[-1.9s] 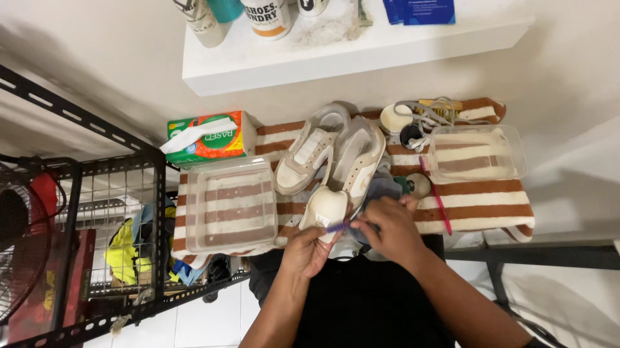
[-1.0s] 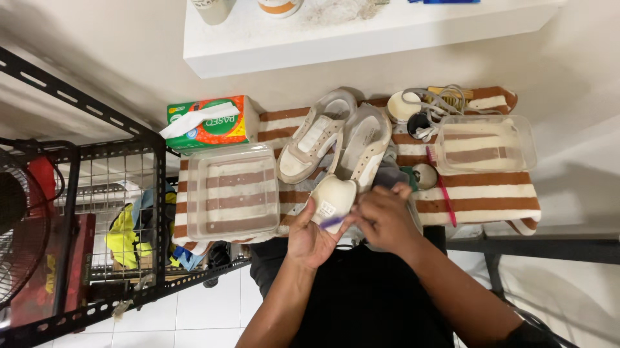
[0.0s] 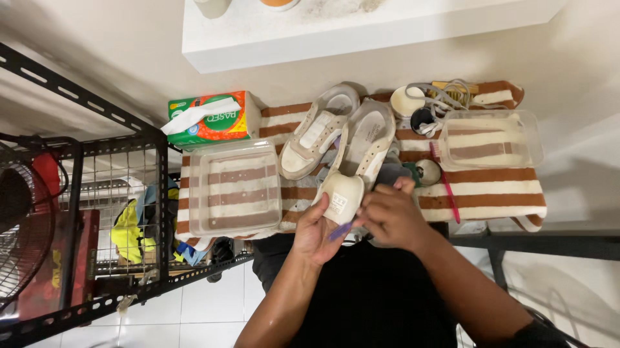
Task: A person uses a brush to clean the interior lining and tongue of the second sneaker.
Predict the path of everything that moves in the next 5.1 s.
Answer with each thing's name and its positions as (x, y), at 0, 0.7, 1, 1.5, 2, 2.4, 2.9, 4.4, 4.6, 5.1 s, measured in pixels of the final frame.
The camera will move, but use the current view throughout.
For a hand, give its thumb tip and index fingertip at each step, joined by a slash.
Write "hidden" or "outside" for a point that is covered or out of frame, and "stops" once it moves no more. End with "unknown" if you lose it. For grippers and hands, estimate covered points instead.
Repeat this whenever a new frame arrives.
purple toothbrush: (352, 225) (356, 226) (365, 205) (372, 195) (364, 197) (357, 210) (364, 204) (391, 167) (403, 172) (422, 178)
blue-grey cloth: (389, 176) (389, 176) (389, 176) (389, 176) (389, 176) (389, 176) (389, 176) (389, 176) (389, 176) (384, 200)
left hand: (327, 196)/(351, 192) (325, 200)/(347, 192) (324, 196)/(345, 185) (321, 196)/(344, 187) (322, 195)/(345, 186) (322, 194)/(350, 188) (322, 195)/(345, 185) (314, 198)/(339, 184) (323, 205)/(342, 190) (326, 216)/(331, 188)
right hand: (354, 225)/(375, 228) (358, 227)/(380, 232) (371, 205)/(383, 212) (376, 196)/(386, 200) (370, 192)/(388, 206) (363, 207)/(379, 219) (372, 202)/(386, 213) (397, 173)/(410, 178) (396, 196)/(414, 176) (414, 186)/(419, 182)

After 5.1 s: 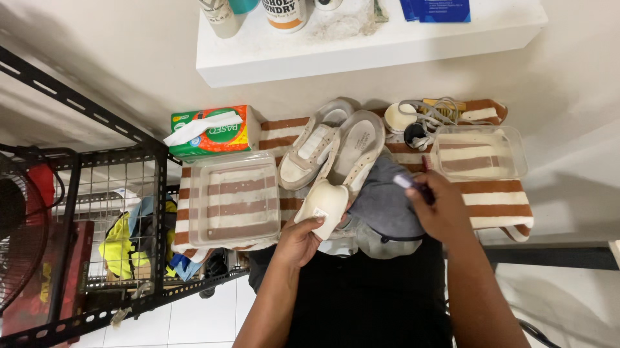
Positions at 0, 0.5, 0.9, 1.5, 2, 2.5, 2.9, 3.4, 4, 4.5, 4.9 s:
purple toothbrush: (417, 188) (338, 193) (324, 256) (392, 174) (343, 183) (241, 204) (259, 177) (327, 187) (315, 204) (334, 182) (329, 197)
blue-grey cloth: (387, 201) (352, 194) (342, 218) (382, 201) (397, 188) stops
left hand: (325, 223)/(331, 196) (316, 219)/(336, 207) (307, 204)/(338, 206) (315, 229)/(315, 222) (328, 253)/(323, 238) (329, 243)/(324, 235) (330, 237)/(322, 217) (336, 210)/(319, 182) (319, 195)/(328, 190) (322, 199)/(324, 181) (330, 202)/(333, 190)
right hand: (409, 195)/(414, 192) (339, 201)/(351, 194) (322, 260)/(338, 252) (386, 188)/(406, 180) (361, 196)/(353, 179) (240, 195)/(248, 200) (284, 182)/(273, 183) (331, 192)/(340, 189) (317, 208)/(331, 208) (337, 186)/(350, 193) (335, 203)/(348, 205)

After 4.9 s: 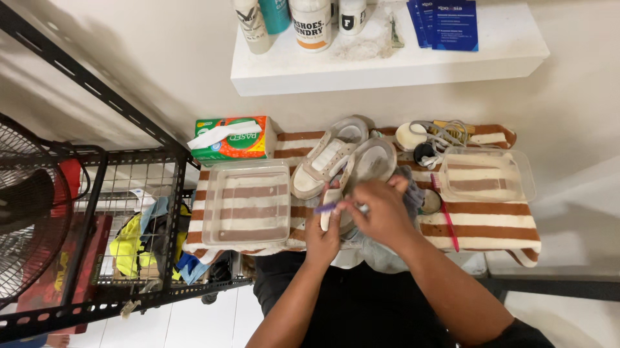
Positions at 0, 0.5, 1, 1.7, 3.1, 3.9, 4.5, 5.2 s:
purple toothbrush: (339, 204) (349, 189) (337, 209) (346, 193) (350, 188) (337, 211) (362, 165) (295, 183)
left hand: (340, 209)/(343, 198) (335, 213)/(334, 191) (339, 212)/(334, 188) (334, 209)/(330, 188) (336, 211)/(332, 190) (338, 211)/(332, 188) (336, 213)/(329, 190) (333, 229)/(328, 210)
right hand: (344, 210)/(356, 213) (352, 192)/(368, 203) (342, 214)/(360, 221) (348, 196)/(360, 205) (353, 194)/(365, 198) (341, 215)/(350, 215) (364, 174)/(374, 176) (272, 210)/(277, 222)

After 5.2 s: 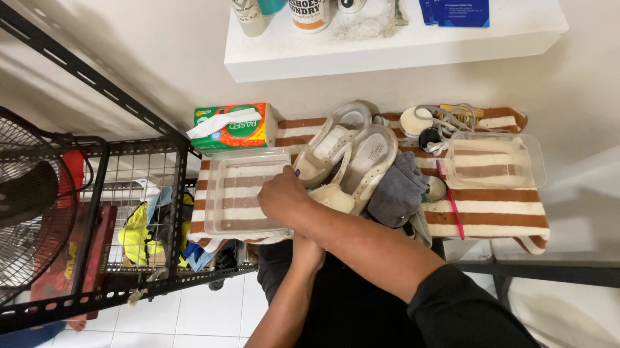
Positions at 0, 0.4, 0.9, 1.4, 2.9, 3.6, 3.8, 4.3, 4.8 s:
purple toothbrush: (295, 173) (318, 168) (343, 206) (334, 224) (359, 199) (353, 194) (350, 197) (349, 203) (331, 190)
white and beige sneaker: (360, 174) (361, 158) (360, 175) (361, 177) (362, 175) (359, 176) (360, 176) (360, 177) (360, 171)
left hand: (335, 219)/(330, 200) (334, 215)/(328, 199) (340, 217)/(336, 206) (341, 230)/(338, 219) (346, 232)/(343, 212) (341, 234)/(337, 214) (341, 232)/(338, 213) stops
right hand: (273, 201)/(279, 212) (337, 184)/(330, 173) (345, 216)/(354, 218) (339, 234)/(350, 236) (364, 207)/(374, 213) (359, 204)/(369, 209) (354, 205)/(363, 212) (355, 211)/(365, 214) (337, 198)/(346, 200)

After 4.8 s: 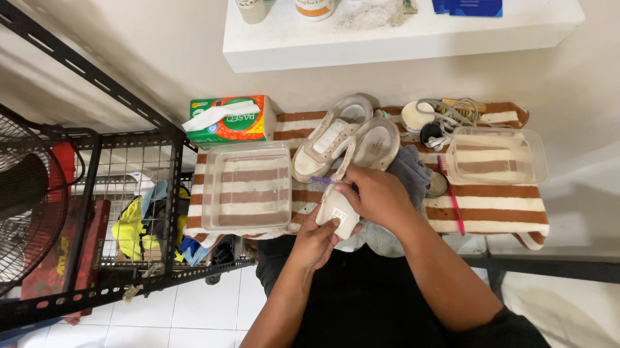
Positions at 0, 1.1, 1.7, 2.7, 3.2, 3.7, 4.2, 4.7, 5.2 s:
purple toothbrush: (335, 183) (334, 211) (360, 182) (373, 162) (349, 177) (288, 177) (326, 207) (341, 196) (356, 187)
left hand: (343, 223)/(342, 202) (331, 207)/(330, 188) (333, 203)/(319, 173) (340, 210)/(348, 198) (341, 201)/(331, 187) (335, 209)/(338, 201) (329, 205)/(335, 201) (333, 208)/(345, 205) (335, 210)/(343, 202)
right hand: (341, 192)/(350, 193) (337, 215)/(348, 214) (365, 190)/(366, 190) (365, 168)/(376, 182) (352, 194)/(344, 189) (299, 175)/(297, 177) (332, 212)/(341, 210) (350, 204)/(357, 207) (358, 193)/(368, 195)

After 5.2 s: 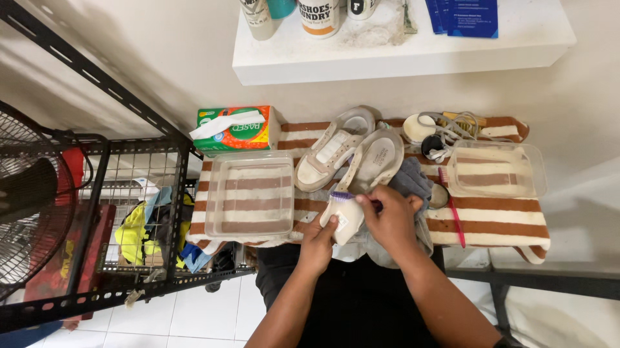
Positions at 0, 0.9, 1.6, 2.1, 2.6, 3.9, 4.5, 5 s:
purple toothbrush: (356, 198) (354, 200) (352, 204) (350, 216) (343, 220) (354, 199) (341, 209) (347, 206)
left hand: (335, 220)/(344, 213) (337, 223)/(341, 211) (335, 222)/(340, 198) (339, 225)/(338, 196) (336, 220)/(336, 193) (332, 210)/(343, 204) (307, 205)/(332, 201) (316, 208)/(335, 205)
right hand: (359, 204)/(368, 206) (359, 204)/(367, 212) (360, 208)/(372, 215) (358, 224)/(366, 223) (349, 226)/(357, 226) (358, 205)/(365, 207) (348, 215)/(355, 217) (354, 211)/(362, 214)

